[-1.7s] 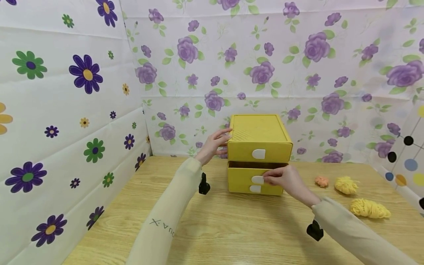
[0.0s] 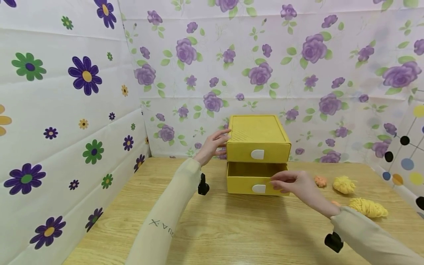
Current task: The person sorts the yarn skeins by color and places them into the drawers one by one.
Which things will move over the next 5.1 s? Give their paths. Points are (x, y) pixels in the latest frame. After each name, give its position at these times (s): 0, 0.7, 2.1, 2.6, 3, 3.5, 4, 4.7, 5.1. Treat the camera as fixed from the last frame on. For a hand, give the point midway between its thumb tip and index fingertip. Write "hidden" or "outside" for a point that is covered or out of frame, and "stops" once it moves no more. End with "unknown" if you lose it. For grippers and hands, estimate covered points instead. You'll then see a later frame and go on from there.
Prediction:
larger orange yarn ball: (336, 205) (336, 205) (336, 205) (337, 211) (337, 212) (330, 205) (320, 185) (305, 168) (293, 164)
right hand: (269, 180) (294, 165) (327, 198) (327, 206) (326, 208) (320, 199) (313, 182) (300, 164) (289, 161)

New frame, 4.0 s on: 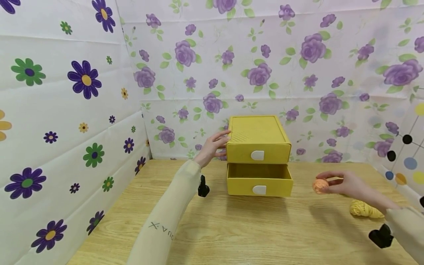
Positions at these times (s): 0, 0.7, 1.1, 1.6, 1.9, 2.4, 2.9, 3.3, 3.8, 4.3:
larger orange yarn ball: (321, 186) (305, 168) (293, 165) (276, 166) (266, 166) (252, 165) (242, 166) (238, 167) (238, 177) (238, 177)
right hand: (314, 182) (300, 164) (289, 162) (272, 163) (261, 163) (248, 162) (238, 164) (234, 166) (235, 163) (238, 163)

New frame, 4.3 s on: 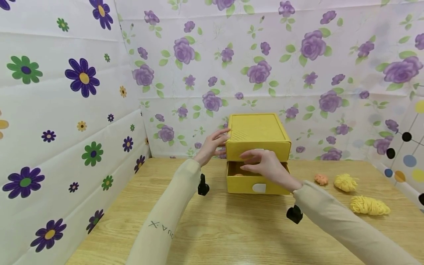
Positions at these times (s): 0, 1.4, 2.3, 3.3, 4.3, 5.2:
right hand: (238, 162) (287, 149) (306, 161) (315, 174) (313, 178) (308, 175)

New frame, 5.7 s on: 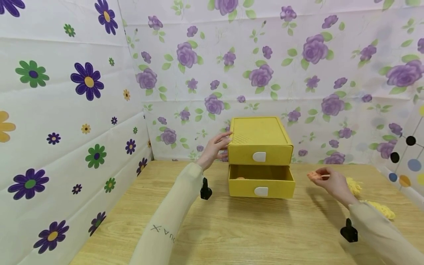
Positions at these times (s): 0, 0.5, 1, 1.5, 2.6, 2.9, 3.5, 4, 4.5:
small orange yarn ball: (314, 177) (311, 172) (309, 169) (298, 170) (276, 170) (276, 170) (253, 177) stops
right hand: (308, 174) (307, 170) (305, 167) (297, 168) (275, 169) (275, 168) (275, 166) (270, 177) (267, 185)

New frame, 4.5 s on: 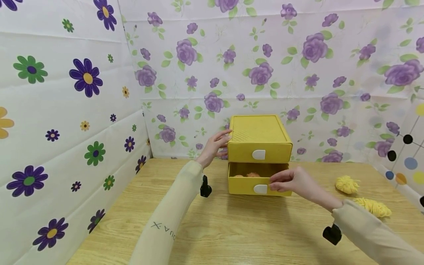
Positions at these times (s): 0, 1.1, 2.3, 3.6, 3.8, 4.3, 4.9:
yellow middle drawer with white handle: (260, 186) (259, 185) (258, 173) stops
right hand: (267, 183) (262, 185) (258, 173) (260, 179) (260, 182) (258, 185) (257, 187)

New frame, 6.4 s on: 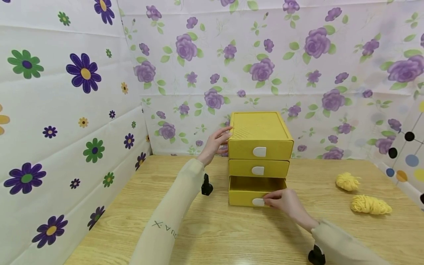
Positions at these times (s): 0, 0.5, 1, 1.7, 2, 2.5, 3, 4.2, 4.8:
right hand: (260, 198) (260, 201) (260, 202) (277, 197) (295, 191) (320, 188) (343, 185) (357, 199) (357, 201)

